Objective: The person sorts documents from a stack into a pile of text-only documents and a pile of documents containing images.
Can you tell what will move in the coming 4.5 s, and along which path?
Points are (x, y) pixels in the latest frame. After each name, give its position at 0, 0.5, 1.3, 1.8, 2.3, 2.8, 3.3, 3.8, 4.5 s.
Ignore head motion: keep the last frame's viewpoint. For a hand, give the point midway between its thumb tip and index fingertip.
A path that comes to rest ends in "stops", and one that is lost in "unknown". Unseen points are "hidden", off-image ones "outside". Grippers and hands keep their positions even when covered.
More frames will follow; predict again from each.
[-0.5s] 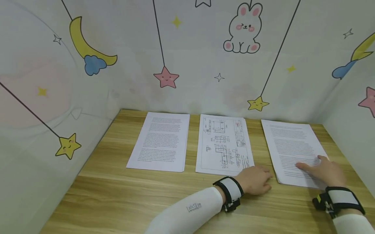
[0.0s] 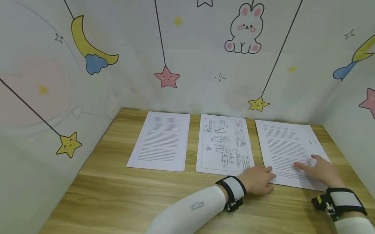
printed text sheet: (289, 153) (287, 152) (284, 151) (284, 150) (284, 150) (276, 144) (245, 136) (228, 133) (211, 129)
right hand: (299, 160) (304, 153) (306, 150) unknown

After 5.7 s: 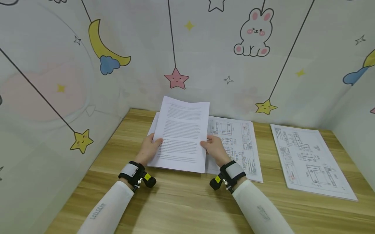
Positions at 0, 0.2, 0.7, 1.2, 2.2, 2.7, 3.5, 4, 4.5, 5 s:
printed text sheet: (181, 135) (175, 136) (170, 138) stops
left hand: (159, 136) (154, 137) (147, 136) (147, 139) (159, 130) (184, 132) (221, 149) (234, 156) (246, 162) (257, 168)
right hand: (198, 138) (192, 140) (187, 140) (186, 142) (196, 140) (230, 135) (275, 141) (302, 153) (310, 160) (313, 165)

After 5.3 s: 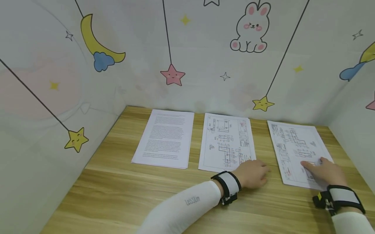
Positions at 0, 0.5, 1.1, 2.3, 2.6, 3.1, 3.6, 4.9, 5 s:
technical drawing sheet: (302, 153) (299, 153) (294, 153) (292, 153) (290, 152) (288, 150) (288, 150) (249, 134) (247, 133)
left hand: (264, 174) (274, 186) stops

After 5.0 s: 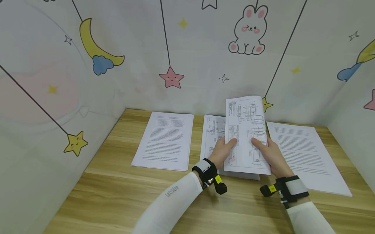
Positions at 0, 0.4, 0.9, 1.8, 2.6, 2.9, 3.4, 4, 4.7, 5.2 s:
technical drawing sheet: (246, 135) (237, 131) (233, 135) (229, 141) (227, 143) stops
left hand: (233, 137) (223, 134) (213, 135) (204, 141) (204, 147) (203, 149) (202, 151) (203, 144) (224, 148) (241, 153)
right hand: (250, 136) (251, 135) (252, 132) (243, 141) (243, 145) (243, 144) (242, 146) (258, 147) (283, 151) (296, 153)

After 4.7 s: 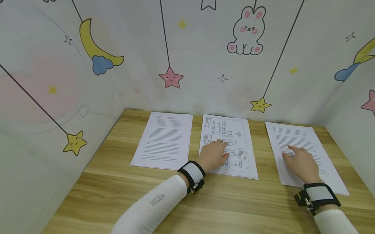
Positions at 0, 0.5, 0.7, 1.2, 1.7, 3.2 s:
printed text sheet: (302, 156) (302, 156) (302, 156) (302, 156) (300, 154) (288, 153)
left hand: (223, 147) (239, 153) (244, 155) (246, 158) (251, 167) (272, 185)
right hand: (281, 151) (294, 153) (299, 156) (306, 159) (304, 160) (306, 158)

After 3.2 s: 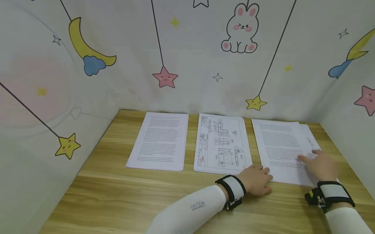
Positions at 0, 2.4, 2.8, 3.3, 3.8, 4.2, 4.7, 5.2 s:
printed text sheet: (283, 151) (278, 144) (273, 143) (258, 134) (241, 131) (229, 135) (214, 135) (191, 133)
left hand: (268, 184) (261, 150) (252, 149) (233, 140) (216, 138) (204, 137) (190, 138) (170, 136)
right hand: (302, 155) (299, 154) (295, 147) (287, 137) unknown

